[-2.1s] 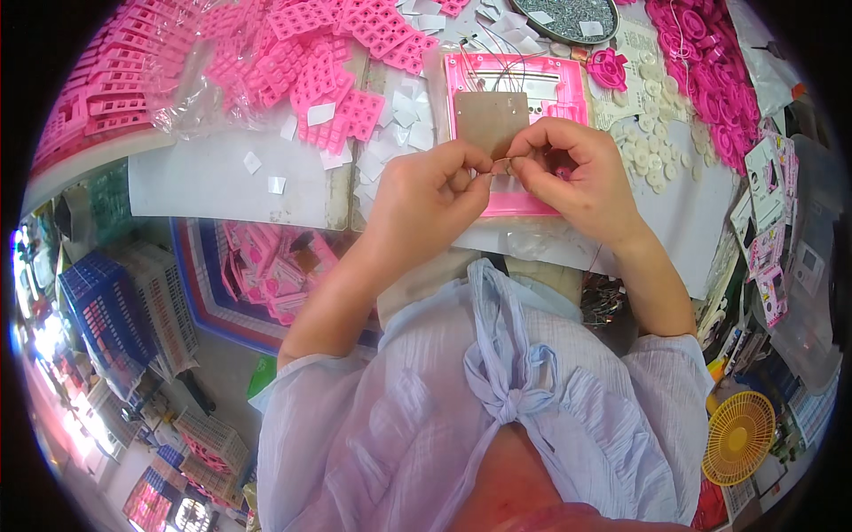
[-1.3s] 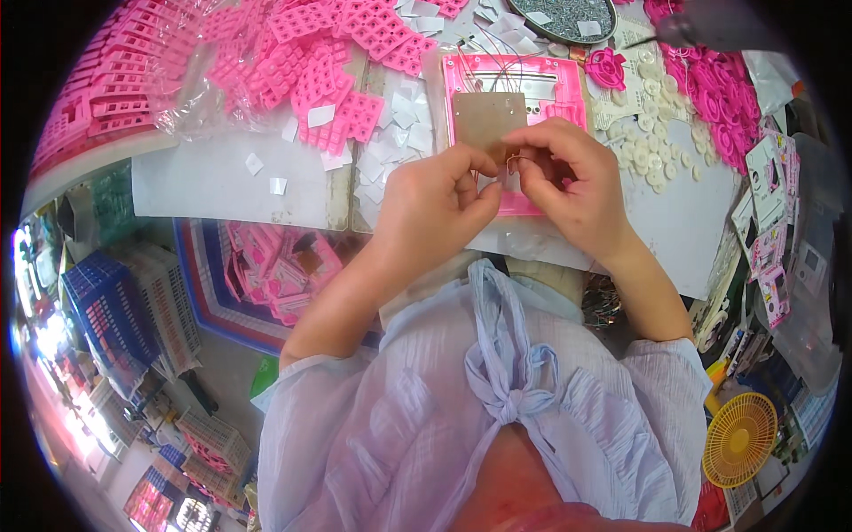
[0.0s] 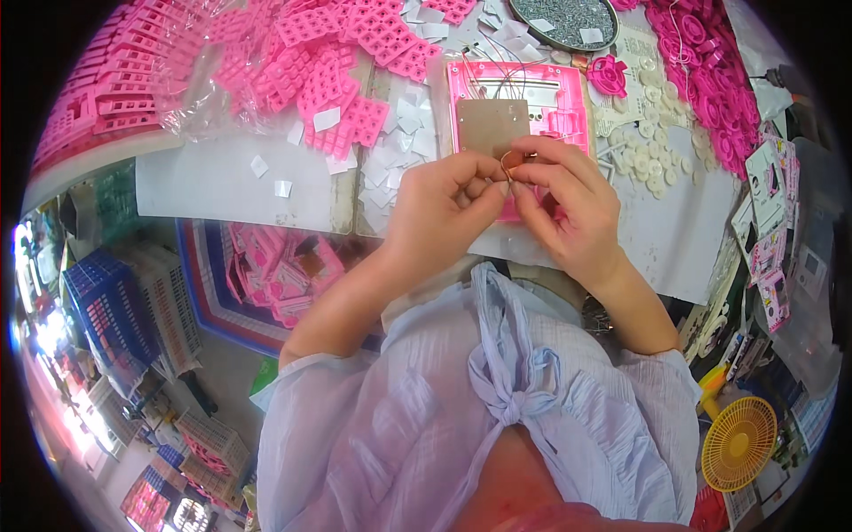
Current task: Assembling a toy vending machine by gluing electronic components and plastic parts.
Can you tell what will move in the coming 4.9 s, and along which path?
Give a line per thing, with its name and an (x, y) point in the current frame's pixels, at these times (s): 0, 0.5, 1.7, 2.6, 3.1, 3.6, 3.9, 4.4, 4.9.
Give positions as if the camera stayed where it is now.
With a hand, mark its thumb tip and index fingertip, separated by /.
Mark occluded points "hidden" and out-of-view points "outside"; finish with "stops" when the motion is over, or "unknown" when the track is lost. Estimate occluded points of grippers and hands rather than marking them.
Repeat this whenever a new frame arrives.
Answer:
small orange circuit board with wires: (511, 160) hidden (490, 189) hidden hidden hidden hidden hidden (491, 183)
small black wired switch: hidden hidden hidden hidden hidden (500, 144) (547, 167) (567, 210) (563, 214)
left hand: (497, 188)/(499, 181) (498, 179)/(495, 175) (452, 227)/(444, 218) (458, 145)/(458, 137) (456, 143)/(458, 131) (490, 157)/(486, 138) (523, 184)/(525, 162) (536, 224)/(545, 210) (529, 221)/(541, 211)
right hand: (520, 189)/(522, 173) (510, 203)/(511, 193) (519, 213)/(506, 191) (497, 189)/(509, 186) (499, 183)/(504, 179) (540, 202)/(528, 171) (553, 179)/(546, 154) (571, 219)/(575, 206) (568, 218)/(570, 207)

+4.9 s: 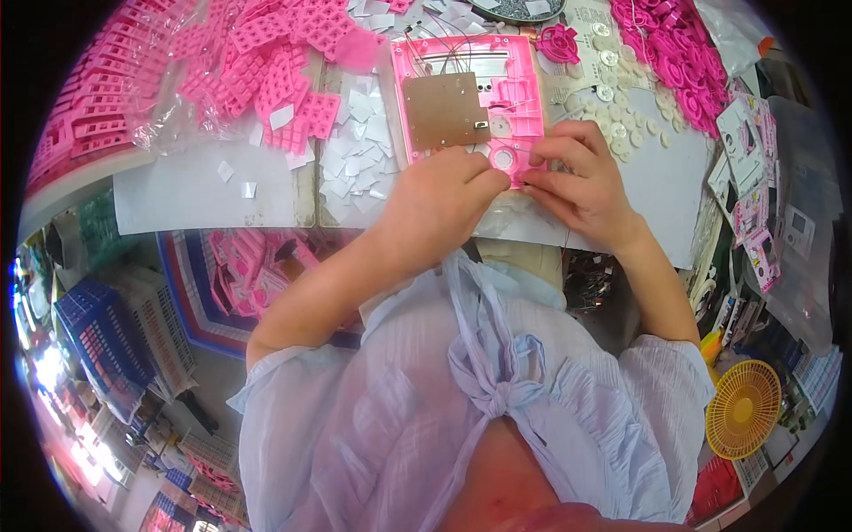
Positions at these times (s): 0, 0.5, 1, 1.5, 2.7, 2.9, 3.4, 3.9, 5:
left hand: (489, 195)/(500, 183) (482, 213)/(524, 185) (473, 149)/(496, 127) (442, 63)/(428, 55) (440, 58)/(441, 43) (444, 65)/(447, 54) (467, 54)/(466, 43) (456, 62)/(457, 55) (476, 100)/(483, 93)
right hand: (531, 188)/(530, 177) (548, 195)/(538, 173) (474, 64)/(469, 55) (463, 69)/(473, 57) (491, 55)/(470, 37) (489, 90)/(468, 68) (487, 95)/(478, 73) (499, 110)/(500, 103) (509, 111)/(509, 100)

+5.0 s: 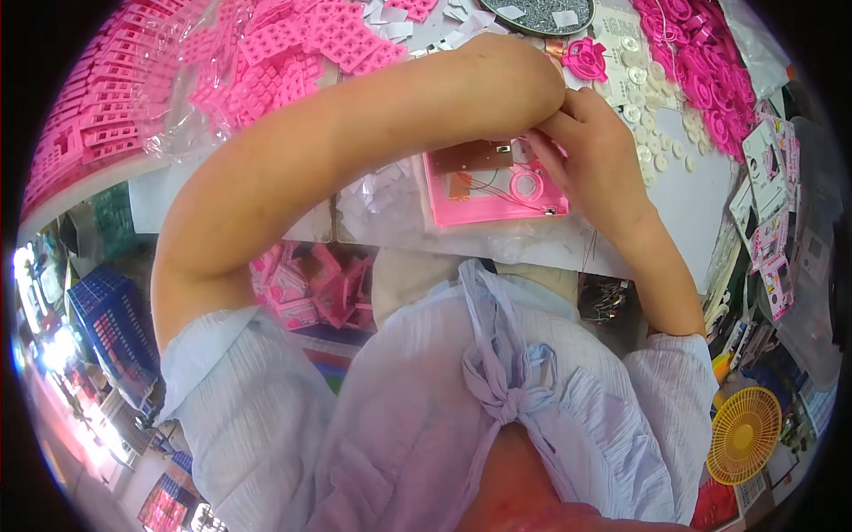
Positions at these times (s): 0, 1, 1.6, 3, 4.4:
pink toy casing with circuit board: (495, 152) (495, 152) (495, 152) (495, 152) (488, 133)
left hand: (499, 118)/(506, 110) (492, 90)/(492, 81) (489, 86)/(496, 80) (480, 186)/(484, 175) (498, 245)/(543, 215)
right hand: (533, 132)/(534, 122) (523, 111)/(524, 98) (541, 129)/(526, 117) (567, 220)/(566, 205) (558, 208)/(566, 203)

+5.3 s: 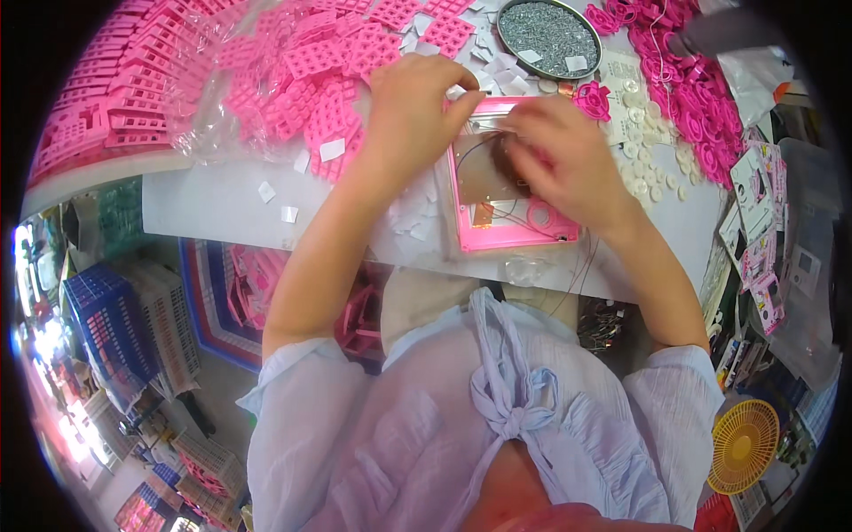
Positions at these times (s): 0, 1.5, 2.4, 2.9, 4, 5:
black plastic mechanism: hidden outside (516, 165) (511, 164) (511, 170) (529, 159)
gray electric screwdriver: (729, 29) (729, 29) (729, 29) (729, 29) hidden (745, 204)
left hand: (473, 98)/(466, 86) (472, 147)/(469, 140) (481, 153)/(487, 140) (491, 152)/(486, 141) (527, 39)/(525, 35) (523, 180)/(522, 176)
right hand: (508, 145)/(502, 119) outside (543, 185)/(522, 141) (545, 182)/(518, 151) unknown

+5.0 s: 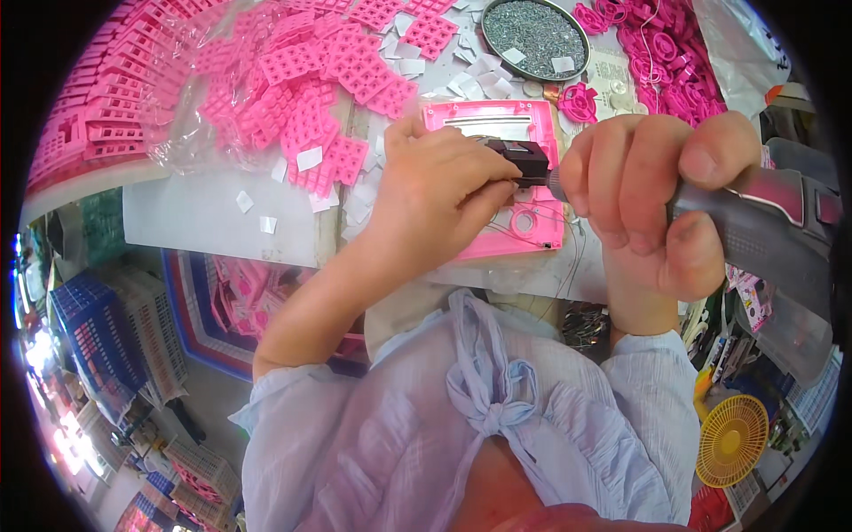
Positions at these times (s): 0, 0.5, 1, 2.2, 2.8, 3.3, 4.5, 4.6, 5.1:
black plastic mechanism: (513, 162) (497, 168) (496, 173) (486, 118) (486, 117) (486, 117) (498, 116) (500, 116) (519, 115)
gray electric screwdriver: (739, 219) (707, 179) (677, 186) hidden (748, 117) (703, 29) (693, 50) (667, 41) (657, 9)
left hand: (506, 188)/(506, 185) (475, 195)/(466, 159) (478, 199)/(471, 168) (480, 184)/(469, 126) (512, 25)/(505, 24) (519, 21)/(506, 20) (495, 142)/(490, 110) (495, 139)/(491, 110) (506, 134)/(503, 106)
right hand: (695, 262)/(705, 164) (595, 166)/(595, 91) (505, 165)/(527, 126) (522, 134)/(514, 102) unknown

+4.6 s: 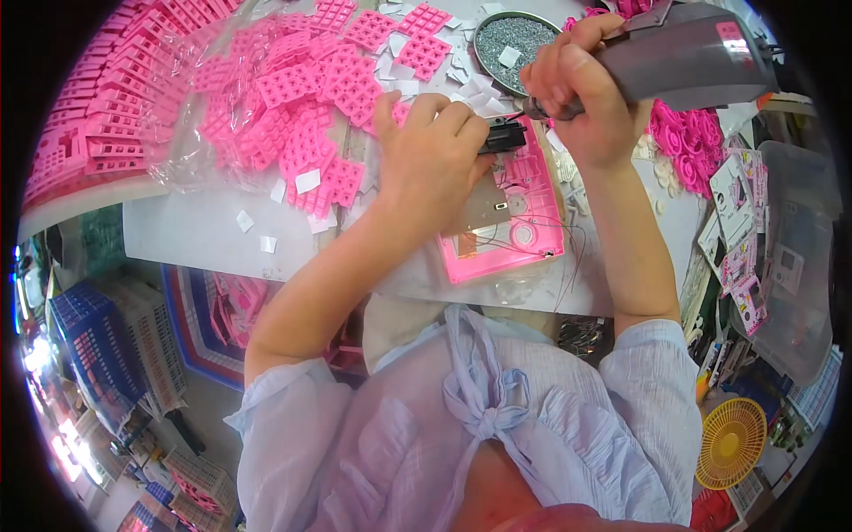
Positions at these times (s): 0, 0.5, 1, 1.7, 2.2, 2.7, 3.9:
pink toy casing with circuit board: (493, 198) (495, 199) (220, 315) hidden hidden hidden hidden
black plastic mechanism: (491, 137) (510, 135) hidden hidden hidden hidden hidden
gray electric screwdriver: (652, 66) (643, 34) (681, 86) (748, 40) stops
left hand: (487, 159)/(483, 132) (497, 154)/(494, 128) (203, 342)/(193, 330) (349, 200)/(346, 186) (494, 42)/(498, 33) (407, 73)/(420, 18) (401, 228)/(409, 144)
right hand: (567, 55)/(581, 62) (573, 38)/(574, 25) (696, 60)/(686, 47) (575, 86)/(569, 71) (549, 74)/(549, 64) (746, 274)/(784, 217) unknown

